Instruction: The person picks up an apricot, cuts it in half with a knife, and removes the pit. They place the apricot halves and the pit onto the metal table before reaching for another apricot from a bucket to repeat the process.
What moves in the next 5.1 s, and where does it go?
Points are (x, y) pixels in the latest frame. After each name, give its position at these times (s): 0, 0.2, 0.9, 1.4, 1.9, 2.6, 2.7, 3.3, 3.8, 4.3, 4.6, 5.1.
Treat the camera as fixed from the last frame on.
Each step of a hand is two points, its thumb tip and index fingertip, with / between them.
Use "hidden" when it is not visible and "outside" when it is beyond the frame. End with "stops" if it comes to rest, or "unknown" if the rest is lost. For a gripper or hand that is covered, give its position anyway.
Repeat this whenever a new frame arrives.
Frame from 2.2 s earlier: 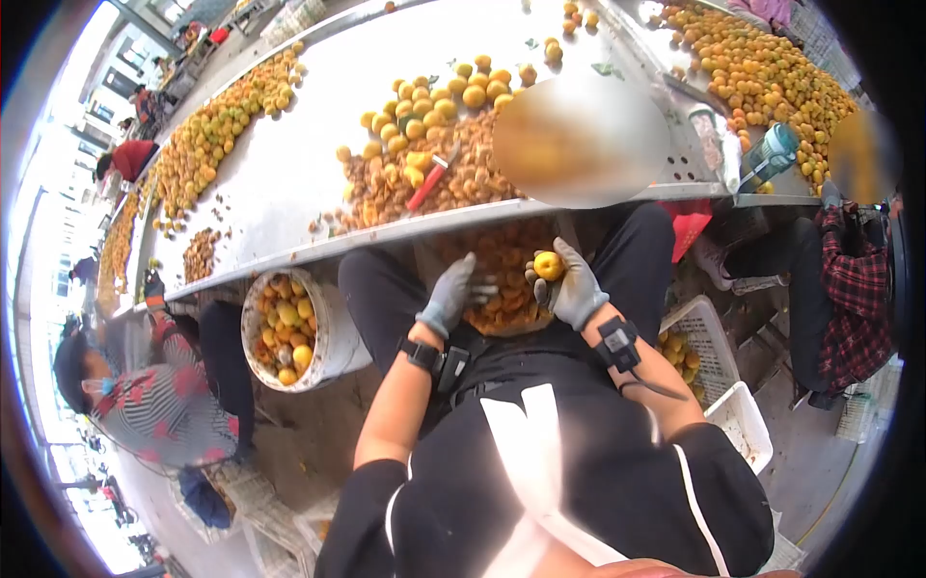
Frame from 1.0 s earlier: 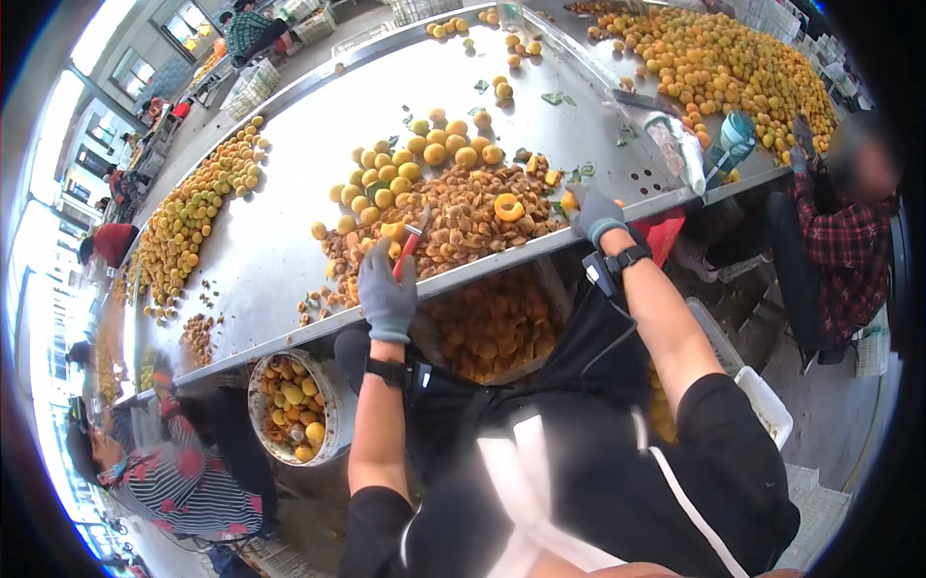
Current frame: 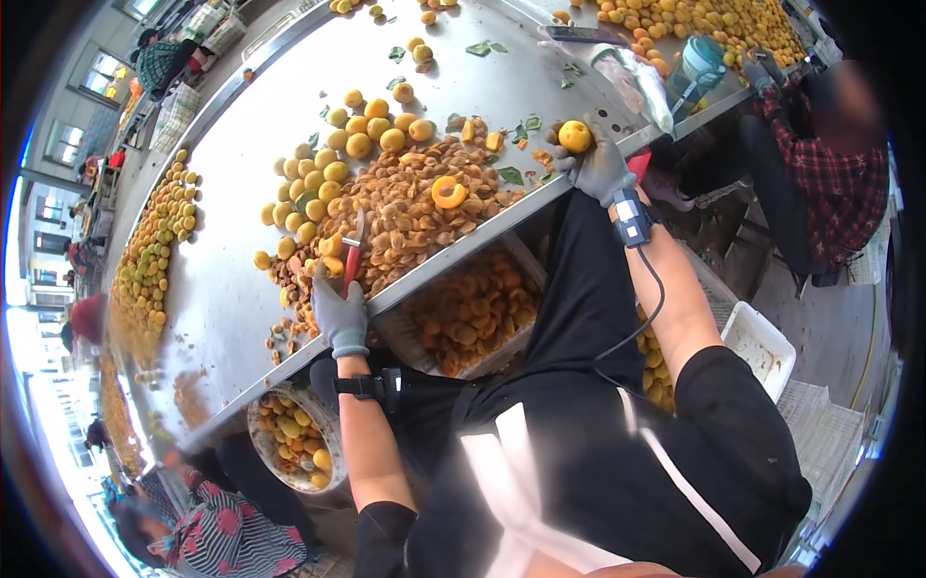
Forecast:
red-handled knife: (354, 254) (354, 254) (344, 255) (286, 264) (444, 322) (503, 337) (496, 332) (482, 356) (477, 370) (465, 357) (468, 334) (472, 342)
yellow apricot: (574, 136) (579, 135) (641, 364) (694, 281) (648, 297) (535, 330) (528, 323) (515, 329) (488, 364) (457, 382) (462, 341) (457, 363)
gray work glove: (339, 312) (340, 312) (328, 307) (315, 316) (442, 391) (464, 390) (459, 385) (450, 413) (445, 428) (438, 411) (443, 400) (444, 403)
left hand: (354, 284)/(322, 266) (353, 285)/(322, 265) (351, 281)/(311, 257) (320, 269)/(311, 261) (478, 354)/(473, 331) (518, 367)/(513, 348) (510, 354)/(495, 331) (494, 383)/(487, 369) (488, 396)/(470, 379) (465, 373)/(447, 362) (466, 365)/(443, 352) (486, 374)/(479, 347)
right hand: (588, 114)/(556, 122) (599, 114)/(563, 117) (646, 349)/(639, 347) (706, 267)/(687, 256) (489, 340)/(466, 318) (533, 307)/(509, 315) (519, 302)/(500, 301) (513, 359)/(484, 304) (491, 392)/(466, 345) (453, 406)/(439, 371) (452, 351)/(434, 325) (440, 379)/(428, 352)

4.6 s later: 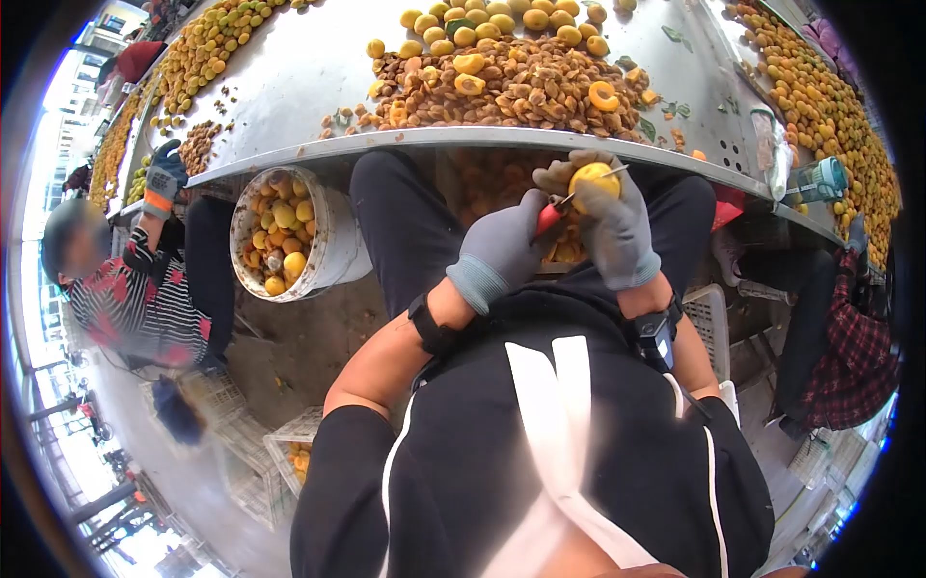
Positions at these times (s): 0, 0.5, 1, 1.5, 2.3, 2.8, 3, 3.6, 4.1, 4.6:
red-handled knife: (557, 210) (563, 215) (558, 205) (566, 209) (569, 190) (559, 191) (568, 222) (561, 217) (563, 197) hidden
yellow apricot: (595, 186) (600, 189) (594, 181) (595, 186) (607, 166) (628, 188) (625, 199) (606, 209) (597, 202) (589, 182)
gray work glove: (501, 250) (510, 247) (508, 234) (523, 242) (521, 223) (500, 231) (509, 251) (507, 250) (511, 229) (505, 212)
left hand: (546, 230)/(536, 203) (575, 242)/(582, 215) (576, 226)/(576, 188) (585, 227)/(572, 188) (591, 210)/(593, 183) (570, 205)/(559, 178) (571, 237)/(570, 203) (555, 231)/(553, 202) (555, 208)/(555, 183) (543, 183)/(547, 168)
right hand: (585, 186)/(574, 158) (577, 191)/(575, 164) (561, 182)/(568, 154) (563, 176)/(577, 157) (588, 163)/(588, 142) (610, 202)/(618, 155) (609, 222)/(617, 167) (587, 231)/(589, 178) (584, 199)/(589, 168) (567, 178)/(580, 144)

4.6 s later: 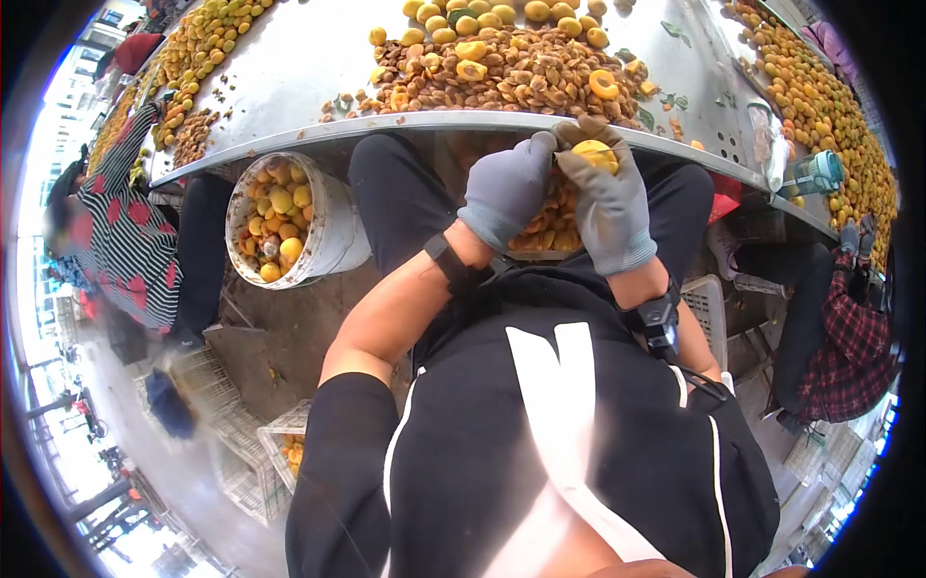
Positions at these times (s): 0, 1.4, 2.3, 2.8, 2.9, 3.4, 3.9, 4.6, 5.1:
red-handled knife: hidden (557, 171) (464, 82) (463, 84) (462, 85) (449, 89) stops
yellow apricot: (593, 159) (583, 155) hidden hidden hidden hidden (670, 104) (672, 113) (672, 113)
gray work glove: (508, 191) (518, 197) (437, 102) (441, 95) (441, 96) (414, 94) (466, 71) (588, 171) (588, 187)
left hand: (546, 163)/(550, 148) (569, 189)/(566, 167) (472, 85)/(455, 59) (476, 87)/(459, 55) (477, 88)/(460, 53) (441, 62)/(413, 46) (488, 50)/(456, 12) (631, 153)/(617, 98) (635, 167)/(615, 112)
right hand: (571, 154)/(584, 122) (573, 147)/(572, 125) (635, 118)/(647, 109) (634, 116)/(642, 110) (634, 115)/(644, 110) (634, 112)/(641, 113) (655, 96)/(667, 91) (629, 117)/(601, 112) (619, 109)/(607, 109)

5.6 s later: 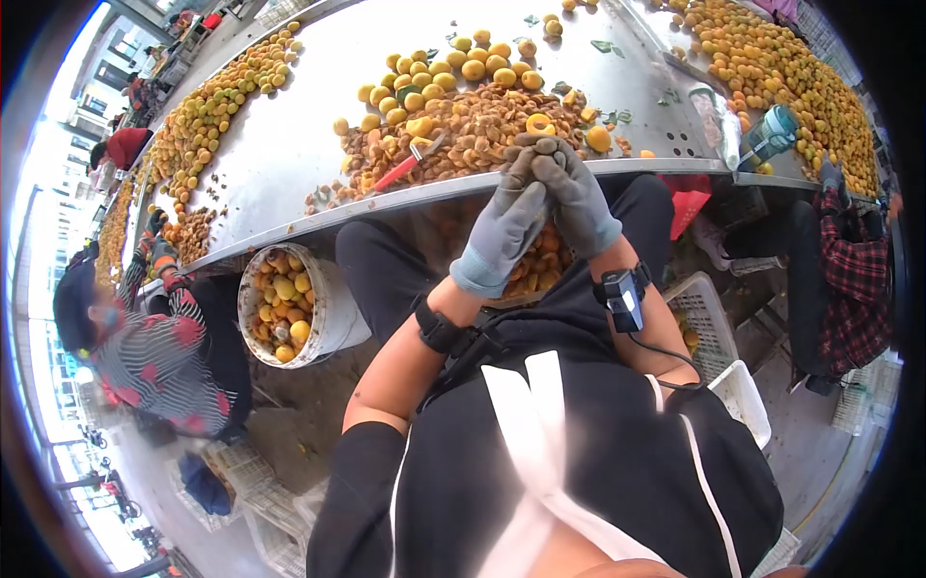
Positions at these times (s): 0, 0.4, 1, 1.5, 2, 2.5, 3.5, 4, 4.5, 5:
gray work glove: (502, 228) (528, 236) (600, 166) stops
left hand: (547, 200)/(544, 152) (570, 220)/(555, 163) (511, 257)/(509, 229) (430, 163)/(443, 188) (422, 242)/(413, 211) (482, 190)/(493, 170) (481, 188)/(509, 199) (496, 192)/(523, 186) (428, 199)/(442, 204) (497, 173)/(514, 170)
right hand: (545, 142)/(528, 149) (560, 133)/(551, 142) (626, 106)/(627, 113) (597, 153)/(603, 192) (521, 239)/(516, 254) (560, 155)/(492, 154) (528, 206)/(491, 198) (552, 206)/(518, 205) (536, 217)/(488, 230) (538, 174)/(502, 159)

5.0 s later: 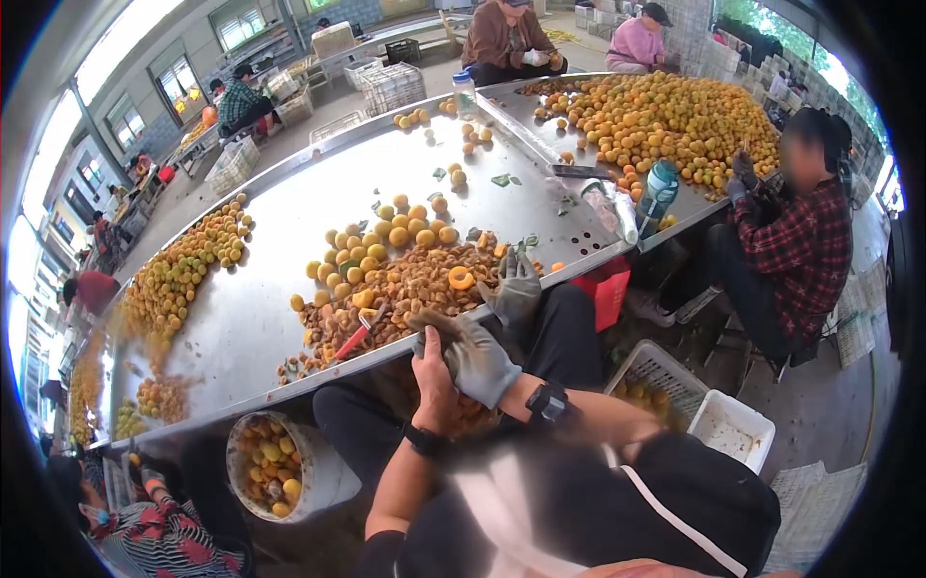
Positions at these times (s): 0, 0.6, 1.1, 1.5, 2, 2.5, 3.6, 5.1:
left hand: (429, 328)/(443, 322) (349, 341)/(378, 337) (441, 348)/(447, 366) (441, 347)/(460, 367) (444, 347)/(461, 356) (424, 345)/(446, 368) (469, 358)/(479, 348) (477, 343)/(481, 368)
right hand: (460, 321)/(430, 317) (502, 333)/(466, 331) (481, 323)/(446, 318) (457, 332)/(432, 324) (479, 327)/(452, 321) (443, 354)/(429, 331) (459, 375)/(445, 375) (469, 344)/(454, 325)

